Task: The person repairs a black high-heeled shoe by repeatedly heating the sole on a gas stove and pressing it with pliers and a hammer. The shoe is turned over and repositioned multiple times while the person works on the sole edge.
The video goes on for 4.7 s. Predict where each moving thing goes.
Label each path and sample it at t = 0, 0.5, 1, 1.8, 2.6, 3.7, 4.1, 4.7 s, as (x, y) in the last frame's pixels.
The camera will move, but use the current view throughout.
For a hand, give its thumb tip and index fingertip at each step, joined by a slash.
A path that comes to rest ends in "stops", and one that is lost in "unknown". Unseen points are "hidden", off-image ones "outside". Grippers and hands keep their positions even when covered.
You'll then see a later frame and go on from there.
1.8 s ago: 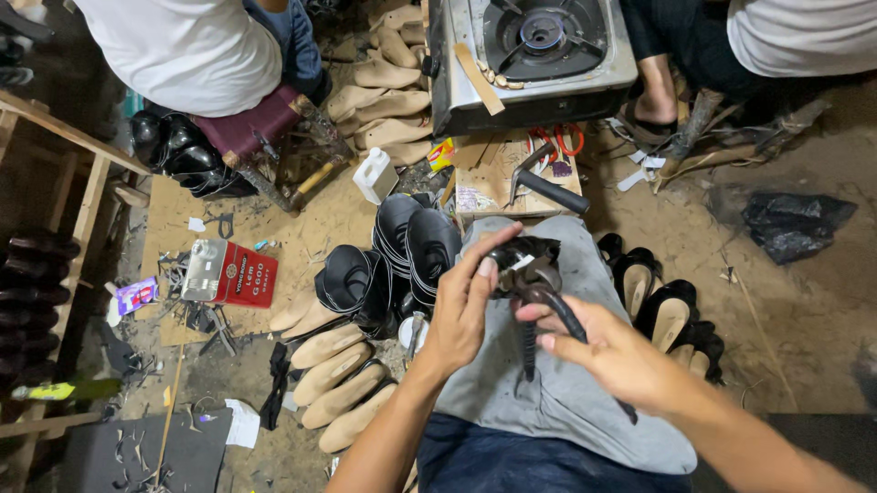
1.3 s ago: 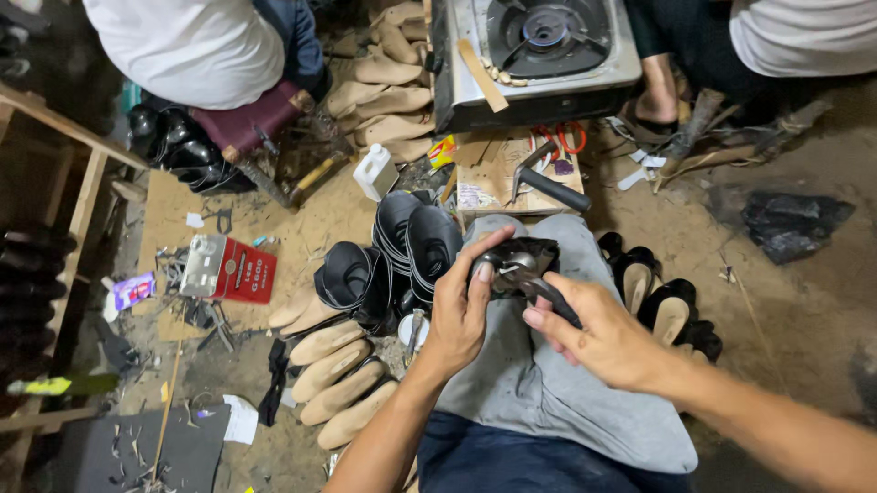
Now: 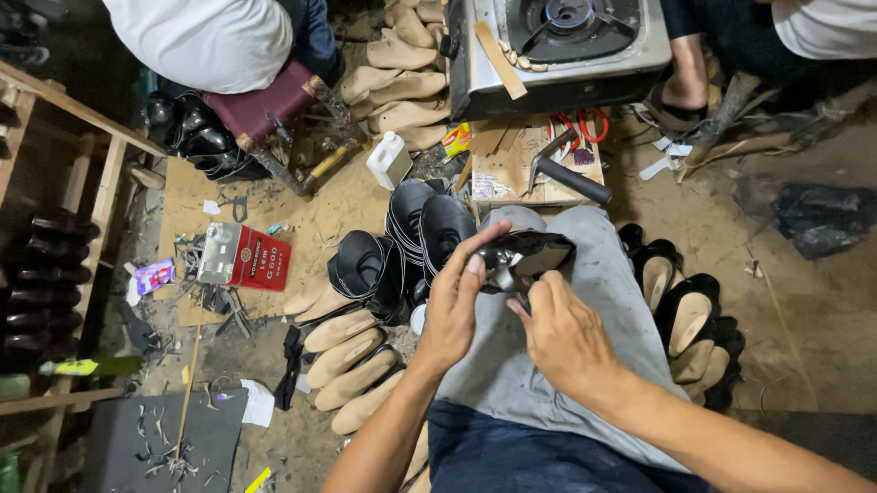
black shoe on a wooden last: (523, 257) (523, 260) (520, 260) (518, 261) (506, 259) (554, 290) (553, 297) (555, 299)
metal pincer pliers: (515, 285) (524, 290) (525, 290) (518, 298) (494, 309) (530, 418) stops
black-handled cobbler's hammer: (558, 173) (558, 173) (558, 173) (558, 173) (558, 173) (556, 169) (753, 188) (616, 272)
left hand: (479, 258)/(500, 228) (489, 261)/(485, 211) (482, 275)/(470, 214) (486, 277)/(484, 224) (478, 276)/(476, 255) (527, 189)/(573, 212) (529, 193)/(571, 221) (535, 189)/(574, 216)
right hand: (512, 307)/(533, 299) (541, 316)/(549, 306) (525, 310)/(543, 294) (518, 313)/(535, 298) (493, 322)/(508, 311) (558, 189)/(567, 169) (697, 238)/(697, 227) (587, 289)/(617, 310)

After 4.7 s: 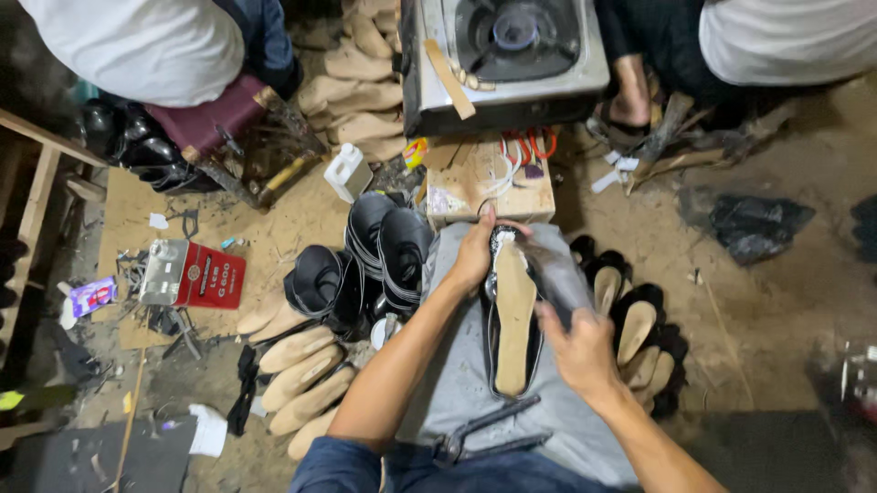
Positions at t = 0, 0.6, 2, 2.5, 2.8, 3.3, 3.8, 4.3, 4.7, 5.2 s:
black shoe on a wooden last: (511, 312) (515, 314) (494, 317) (481, 321) (476, 323) (474, 326) (472, 324) (479, 315) (495, 312) (507, 319)
black-handled cobbler's hammer: (562, 288) (568, 284) hidden hidden hidden hidden hidden (475, 387) (570, 353) (574, 337)
left hand: (489, 204)/(528, 230) (487, 211)/(521, 229) (460, 265)/(485, 272) (447, 273)/(473, 279) (440, 274)/(469, 281) (436, 277)/(464, 282) (437, 273)/(467, 280) (442, 260)/(472, 262) (463, 244)/(488, 240) (481, 226)/(520, 245)
right hand: (539, 302)/(568, 322) (549, 291)/(560, 293) (493, 381)/(487, 372) unknown

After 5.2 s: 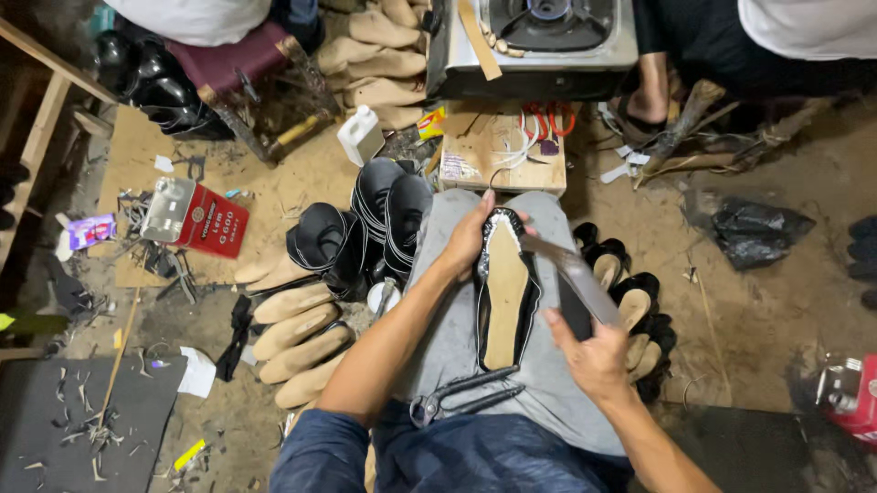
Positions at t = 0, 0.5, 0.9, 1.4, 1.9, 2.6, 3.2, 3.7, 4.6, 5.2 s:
black shoe on a wooden last: (506, 290) (509, 296) (513, 299) (515, 297) (509, 227) (482, 184) (475, 185) (455, 175) (438, 202) (529, 211)
black-handled cobbler's hammer: (575, 299) (605, 277) (530, 226) (520, 235) (603, 103) (497, 70) (461, 114) (567, 83) (534, 142) (534, 142)
left hand: (491, 195)/(527, 219) (485, 199)/(527, 227) (483, 196)/(528, 226) (484, 205)/(522, 228) (523, 215)/(516, 182) (492, 152)/(484, 132) (477, 145)/(471, 118) (455, 143)/(446, 119) (420, 186)/(445, 173) (502, 241)/(508, 219)
right hand: (552, 316)/(565, 307) (567, 282)/(574, 284) (547, 251)/(555, 238) (532, 250)/(548, 242) (628, 176)/(624, 172) (556, 165)/(563, 130) (528, 200)/(539, 157) (553, 141)/(563, 149) (532, 230)/(537, 201) (528, 315)/(561, 266)

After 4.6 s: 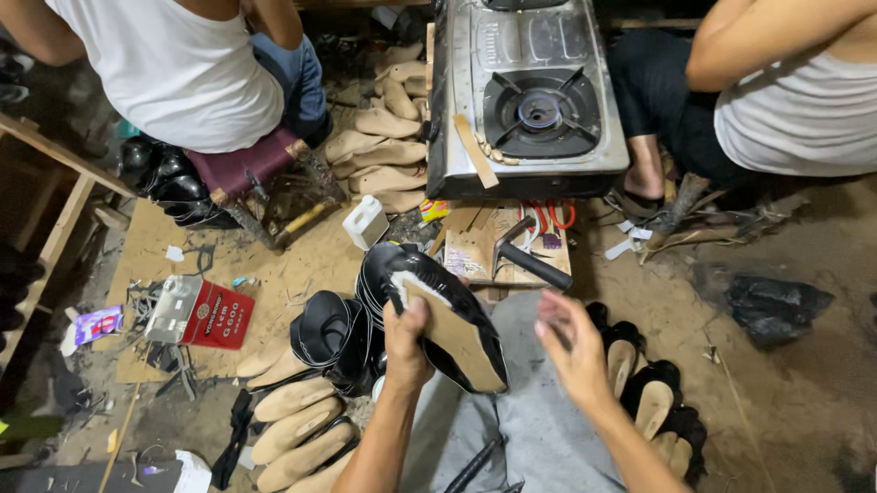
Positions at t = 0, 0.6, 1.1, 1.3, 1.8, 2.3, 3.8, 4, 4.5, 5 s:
black shoe on a wooden last: (441, 315) (535, 314) (524, 349) (526, 368) (520, 368) (508, 370) (520, 295) (515, 291) (509, 283) (504, 282)
metal pincer pliers: (482, 472) (482, 472) (482, 472) (482, 472) (482, 472) (482, 472) (630, 364) (569, 372) (538, 329) (533, 312)
left hand: (421, 304)/(448, 282) (508, 346)/(513, 318) (508, 358)/(508, 346) (499, 369)/(506, 363) (526, 378)/(499, 321) (523, 351)/(507, 285) (530, 322)/(538, 267) (528, 320)/(534, 265) (523, 307)/(525, 255) (516, 303)/(519, 250)
right hand: (540, 327)/(543, 296) (542, 430)/(573, 374) (524, 460)/(553, 459) (529, 441)/(561, 431) (517, 354)/(524, 286) (516, 424)/(520, 404) (609, 390)/(589, 365) (561, 399)/(536, 371) (516, 340)/(519, 334) (520, 340)/(530, 323)

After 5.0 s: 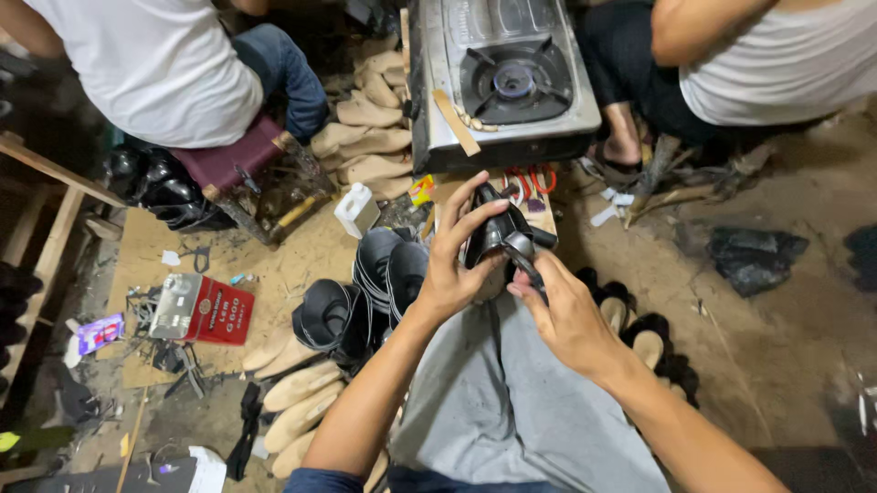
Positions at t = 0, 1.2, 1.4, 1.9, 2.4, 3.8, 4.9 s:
black shoe on a wooden last: (493, 236) (505, 363) (506, 369) (509, 327) (505, 325) (453, 335) (485, 242)
metal pincer pliers: (522, 259) (521, 476) (521, 476) (521, 476) (521, 476) (521, 476) (553, 369)
left hand: (506, 256)/(504, 202) (497, 318)/(501, 283) (502, 327)/(506, 290) (520, 360)/(498, 281) (511, 351)/(499, 271) (461, 334)/(435, 268) (504, 260)/(485, 191)
right hand: (513, 287)/(520, 272) (519, 319)/(514, 284) (526, 323)/(517, 293) (528, 358)/(532, 292) (530, 364)/(536, 297) (510, 390)/(514, 383) (533, 379)/(538, 375)

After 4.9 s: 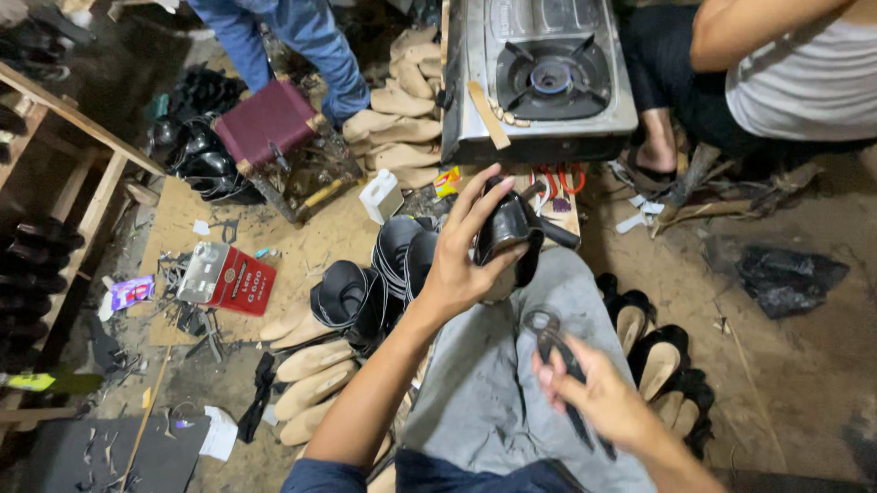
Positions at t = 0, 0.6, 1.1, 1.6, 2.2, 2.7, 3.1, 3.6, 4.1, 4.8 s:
black shoe on a wooden last: (506, 236) (527, 242) (515, 250) (526, 259) (512, 318) (512, 366) (488, 275) (522, 284) (513, 292) (515, 286)
metal pincer pliers: (562, 367) (561, 279) (525, 477) stops
left hand: (523, 255)/(511, 184) (534, 267)/(541, 202) (510, 260)/(510, 194) (512, 286)/(523, 225) (510, 342)/(496, 288) (519, 399)/(507, 340) (488, 313)/(488, 245) (449, 303)/(455, 238) (427, 274)/(448, 277) (471, 311)/(449, 283)
right hand: (541, 377)/(546, 373) (543, 296)/(559, 291) (527, 430)/(526, 414) (541, 281)/(542, 230) (533, 344)/(540, 304) (532, 395)/(548, 364) (513, 438)/(512, 400) (589, 326)/(597, 289) (578, 318)/(581, 277) (568, 314)/(601, 269)

